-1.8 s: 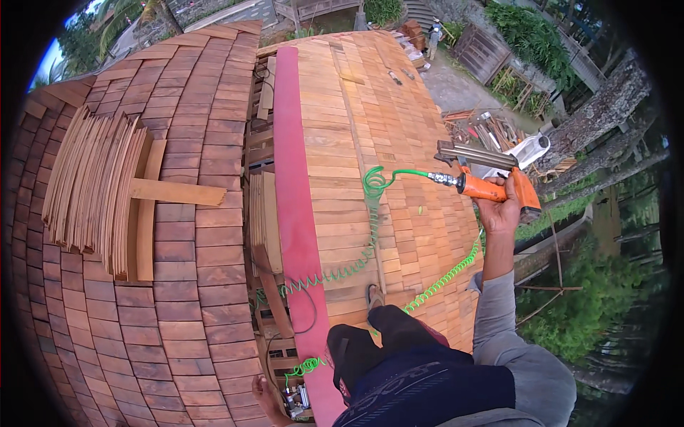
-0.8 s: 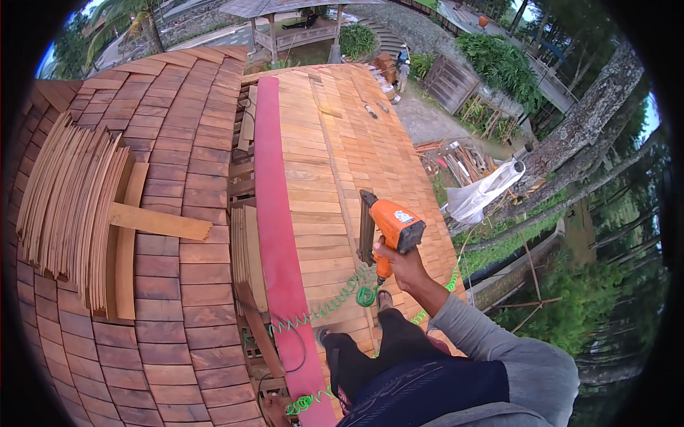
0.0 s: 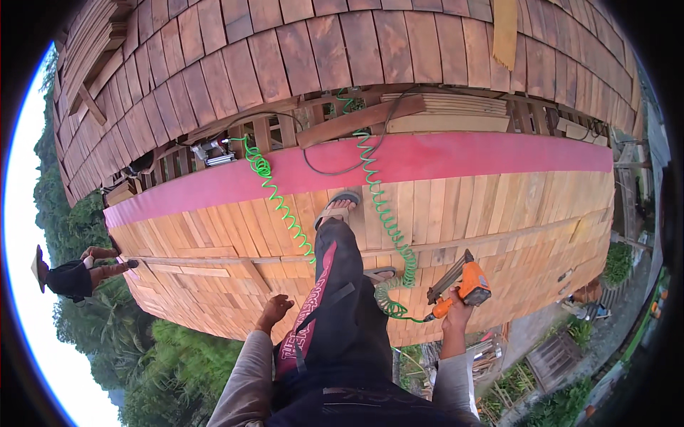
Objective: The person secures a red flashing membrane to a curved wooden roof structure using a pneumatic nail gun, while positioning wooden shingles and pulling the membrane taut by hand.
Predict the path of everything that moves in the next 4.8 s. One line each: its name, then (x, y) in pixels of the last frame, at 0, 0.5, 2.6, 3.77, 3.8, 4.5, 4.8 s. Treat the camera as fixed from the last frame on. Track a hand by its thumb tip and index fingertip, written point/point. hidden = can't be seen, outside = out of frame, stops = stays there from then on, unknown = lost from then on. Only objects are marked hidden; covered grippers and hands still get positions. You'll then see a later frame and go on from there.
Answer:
orange pneumatic nail gun: (466, 286) (433, 278) (376, 291) (379, 287) (380, 287) (372, 277) (364, 268)
dark brown wooden shingle: (360, 121) (360, 121) (360, 121) (360, 121) (360, 121) (383, 124) (386, 120)
black cable: (337, 173) (337, 173) (337, 173) (314, 183) (313, 180) (308, 192) (308, 192)
left hand: (292, 301)/(285, 295) (304, 251)/(303, 240) (308, 195)/(313, 184) (293, 190)/(290, 187) (290, 188)/(287, 185) (302, 158)/(296, 147) (315, 139)/(314, 115)
right hand: (448, 288)/(460, 283) (415, 281)/(419, 282) (377, 298)/(377, 293) (376, 293)/(381, 288) (376, 293)/(380, 288) (369, 281)/(371, 279) (363, 274)/(367, 269)

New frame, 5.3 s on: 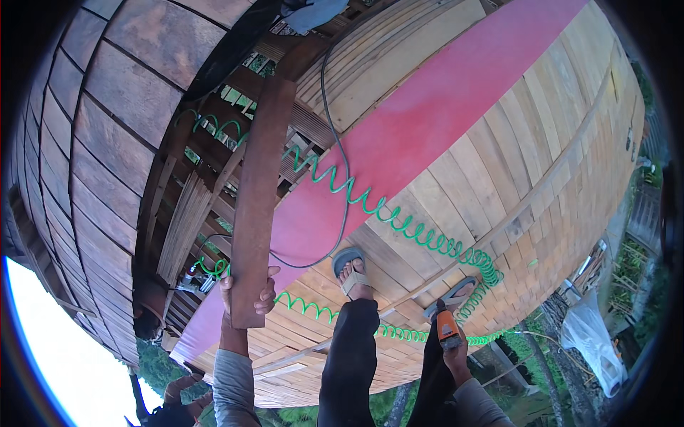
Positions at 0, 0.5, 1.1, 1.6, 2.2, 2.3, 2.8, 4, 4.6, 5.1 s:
orange pneumatic nail gun: (448, 327) (461, 329) (448, 329) (460, 327) (432, 331) (450, 327) (483, 316) (481, 319) (458, 318) (477, 328)
dark brown wooden shingle: (260, 192) (341, 87) (328, 114) (382, 50) (405, 61) (435, 44) hidden (418, 49) stops
black cable: (318, 259) (318, 259) (318, 259) (318, 259) (318, 259) (318, 259) (318, 259) (290, 175) (257, 207) (307, 251)
left hand: (224, 277)/(276, 267) (331, 191)/(292, 164) (337, 195)/(301, 173) (353, 121)/(331, 84) (375, 87)/(382, 58) (390, 90)/(388, 57) (331, 301)/(324, 289) (279, 185)/(275, 181) (197, 163)/(195, 154) (240, 234)/(211, 239)
right hand: (447, 338)/(448, 321) (461, 334)/(464, 321) (444, 342)/(450, 327) (463, 332)/(462, 320) (435, 338)/(435, 329) (447, 338)/(449, 332) (474, 331)/(479, 323) (480, 331)/(480, 324) (456, 334)/(462, 322) (477, 338)/(481, 327)

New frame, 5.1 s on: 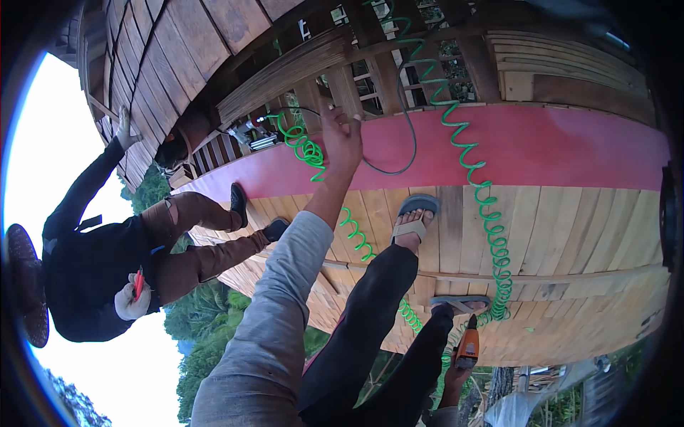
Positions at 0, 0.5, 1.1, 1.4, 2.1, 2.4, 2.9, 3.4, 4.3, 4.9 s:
orange pneumatic nail gun: (466, 347) (491, 358) (471, 350) (471, 339) (572, 217) (575, 159) (580, 160) (586, 149) (588, 148) (560, 135)
black cable: (390, 172) (390, 172) (390, 172) (390, 150) (410, 160) stops
left hand: (353, 114)/(318, 99) (300, 152)/(271, 135) (397, 183)/(391, 180) (384, 124)/(391, 127) (425, 145)/(406, 97) (421, 153)/(415, 115) (408, 154)/(407, 125) (419, 151)/(420, 127) (422, 143)/(418, 106) (420, 140)/(406, 108)
right hand: (460, 354)/(468, 348) (478, 364)/(484, 363) (464, 359)/(472, 353) (465, 354)/(474, 347) (551, 226)/(558, 227) (569, 166)/(578, 170) (570, 159)/(580, 153) (584, 156)/(587, 139) (602, 164)/(595, 146) (573, 158)/(580, 146)

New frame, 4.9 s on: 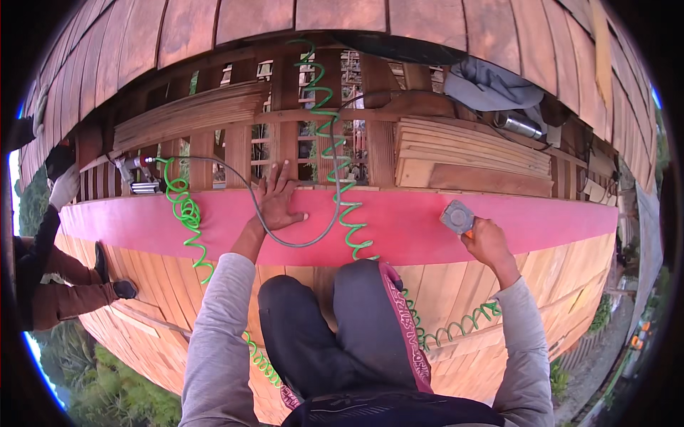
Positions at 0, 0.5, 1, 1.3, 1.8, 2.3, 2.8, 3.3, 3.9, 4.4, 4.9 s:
orange pneumatic nail gun: (460, 219) (524, 304) (497, 306) (482, 305) (483, 307) (493, 297) (499, 285) (494, 268) (493, 258) (486, 261) (477, 251)
light tan wooden shingle: hidden hidden hidden hidden hidden hidden (216, 112) (229, 256) (279, 250) (266, 260) (216, 244)
black cable: (296, 246) (296, 246) (322, 271) (255, 218) (220, 233) (194, 245) (174, 255) stops
left hand: (310, 214)/(303, 179) (315, 198)/(309, 176) (358, 239)/(331, 214) (306, 220)/(287, 187) (245, 83)/(237, 79) (267, 87)/(262, 87) (295, 142)/(273, 122) (230, 351)/(232, 346) (301, 275)/(272, 296) (284, 281)/(252, 282) (230, 278)/(206, 277)
right hand: (471, 240)/(479, 229) (510, 314)/(514, 315) (485, 314)/(491, 317) (474, 317)/(482, 319) (475, 318)/(483, 320) (479, 307)/(489, 311) (483, 298)/(497, 289) (483, 276)/(490, 266) (479, 268)/(494, 255) (474, 272)/(487, 262) (466, 268)/(479, 256)

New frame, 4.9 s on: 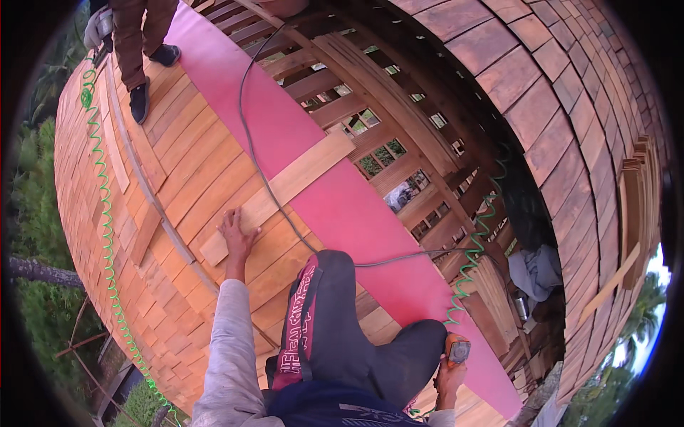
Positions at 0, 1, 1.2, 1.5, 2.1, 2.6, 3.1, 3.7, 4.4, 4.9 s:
orange pneumatic nail gun: (456, 350) (442, 342) (446, 341) (448, 337) (455, 319) (482, 266) (474, 276) (472, 241) (410, 134) (388, 97)
light tan wooden shingle: (280, 192) (300, 160) (303, 157) (301, 153) (296, 157) (302, 155) (297, 155) (296, 151) (308, 146) (296, 147)
left hand: (260, 228)/(240, 206) (282, 191)/(277, 171) (283, 191)/(279, 171) (281, 184)/(281, 164) (281, 185)/(282, 167) (296, 174)/(295, 156) (291, 174)/(291, 156) (291, 171)/(287, 150) stops
right hand: (444, 356)/(454, 355) (433, 351)/(447, 341) (434, 351)/(449, 341) (438, 346)/(452, 338) (445, 329)/(452, 328) (464, 278)/(473, 273) (460, 288)/(469, 279) (455, 253)/(462, 245) (398, 143)/(406, 137) (381, 109)/(392, 108)

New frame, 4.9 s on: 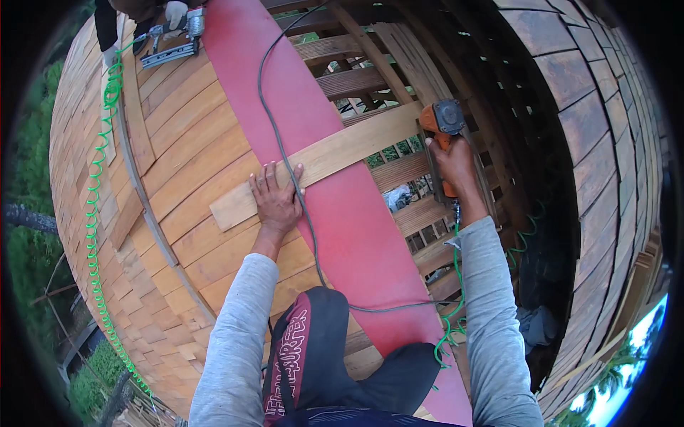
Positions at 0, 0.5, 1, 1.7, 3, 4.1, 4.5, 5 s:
orange pneumatic nail gun: (441, 130) (446, 149) (431, 144) (435, 148) (459, 164) (459, 164) (457, 164) (434, 164)
right hand: (431, 143)/(441, 143) (434, 159)/(440, 155) (421, 156)/(431, 155) (423, 158)/(431, 158) (443, 168)/(451, 170) (444, 169)/(450, 171) (442, 169)/(449, 170) (422, 172)/(427, 172)

